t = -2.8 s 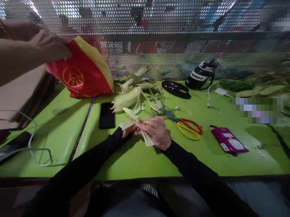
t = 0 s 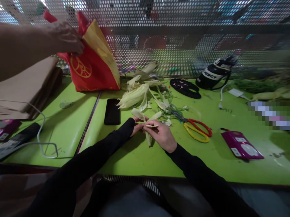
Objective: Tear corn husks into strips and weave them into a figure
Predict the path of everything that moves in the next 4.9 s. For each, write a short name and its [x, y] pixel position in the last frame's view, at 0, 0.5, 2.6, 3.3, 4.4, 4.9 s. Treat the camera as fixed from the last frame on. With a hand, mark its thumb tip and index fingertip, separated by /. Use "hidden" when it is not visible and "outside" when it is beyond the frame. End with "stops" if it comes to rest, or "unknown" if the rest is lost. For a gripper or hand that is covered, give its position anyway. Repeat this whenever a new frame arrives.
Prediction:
woven corn husk figure: [146, 123] [146, 123] [152, 125] stops
left hand: [149, 123]/[146, 119] [149, 123]/[146, 120] [157, 130]/[152, 128] [152, 127]/[150, 129] [159, 128]/[154, 129] [158, 128]/[151, 129]
right hand: [145, 127]/[145, 126] [146, 125]/[147, 125] [153, 125]/[157, 121] [154, 129]/[156, 126] [153, 125]/[157, 126] [154, 124]/[158, 126]

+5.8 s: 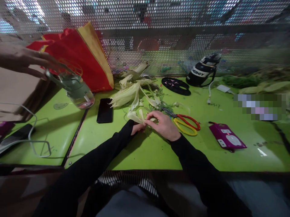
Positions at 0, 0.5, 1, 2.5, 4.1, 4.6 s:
left hand: [147, 124]/[144, 125] [148, 123]/[145, 126] [149, 122]/[144, 124] [146, 122]/[143, 125] [148, 127]/[149, 121] [144, 119]/[143, 123]
right hand: [145, 120]/[148, 121] [145, 120]/[148, 121] [145, 121]/[147, 118] [145, 124]/[148, 118] [144, 122]/[145, 109] [145, 118]/[145, 116]

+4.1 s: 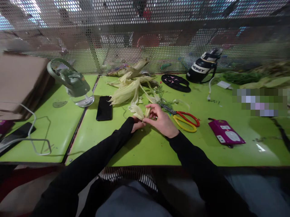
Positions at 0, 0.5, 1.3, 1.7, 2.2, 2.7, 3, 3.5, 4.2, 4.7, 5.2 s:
left hand: [147, 124]/[148, 118] [143, 116]/[142, 120] [142, 117]/[143, 117] [146, 119]/[144, 115] [144, 118]/[142, 115] [145, 120]/[145, 116] [144, 115]/[143, 118] [145, 117]/[143, 117] [142, 118]/[143, 116] [141, 116]/[142, 113] [142, 119]/[144, 117]
right hand: [143, 119]/[144, 106] [144, 115]/[144, 113] [144, 116]/[145, 113] [145, 114]/[146, 111] [144, 115]/[145, 114] [143, 117]/[146, 115] [142, 115]/[146, 111] [143, 116]/[139, 117] [142, 118]/[143, 108] [142, 118]/[145, 116] [142, 120]/[145, 118]

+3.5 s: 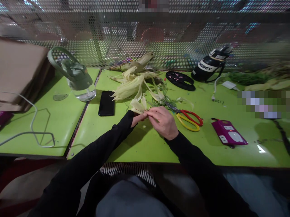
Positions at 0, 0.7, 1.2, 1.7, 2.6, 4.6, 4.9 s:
woven corn husk figure: [143, 108] [146, 111] [148, 113] [147, 113] [144, 113] [146, 118] [147, 117]
left hand: [149, 114]/[147, 114] [146, 115]/[147, 113] [145, 113]/[146, 110] [146, 116]/[148, 114] [151, 121]/[149, 118] unknown
right hand: [148, 114]/[143, 114] [147, 115]/[148, 105] [147, 115]/[149, 113] [146, 117]/[150, 115] [144, 117]/[143, 116] [149, 119]/[149, 120] [149, 116]/[150, 117]

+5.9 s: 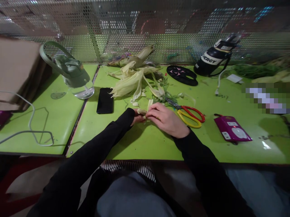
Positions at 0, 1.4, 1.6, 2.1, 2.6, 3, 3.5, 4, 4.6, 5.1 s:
woven corn husk figure: [146, 112] [147, 114] [147, 115] [146, 115] [146, 114] [146, 114] [146, 113] [145, 113] [151, 111] [152, 113]
left hand: [149, 118]/[148, 116] [147, 114]/[141, 112] [147, 115]/[143, 113] [147, 117]/[143, 115] [145, 114]/[141, 113] [146, 116]/[143, 112] [147, 116]/[143, 112] [147, 114]/[142, 112] [153, 116]/[146, 117] [151, 119]/[148, 120]
right hand: [148, 116]/[146, 118] [150, 113]/[148, 114] [150, 112]/[149, 114] [148, 115]/[147, 118] [148, 113]/[147, 114] [148, 111]/[148, 112] [147, 111]/[148, 113] [147, 112]/[147, 111] [152, 105]/[152, 111] [154, 102]/[153, 109]

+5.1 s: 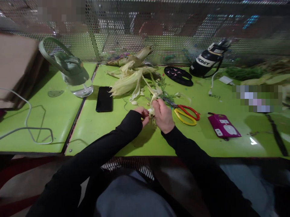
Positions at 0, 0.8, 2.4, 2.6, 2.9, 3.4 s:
woven corn husk figure: [151, 111] [147, 113] [140, 112] [140, 111] [137, 106] [139, 108]
left hand: [150, 117]/[147, 118] [150, 112]/[150, 112] [142, 114]/[140, 114] [142, 113]/[141, 113] [139, 111]/[140, 109] [143, 110]/[139, 113]
right hand: [153, 100]/[152, 107] [146, 106]/[146, 105] unknown

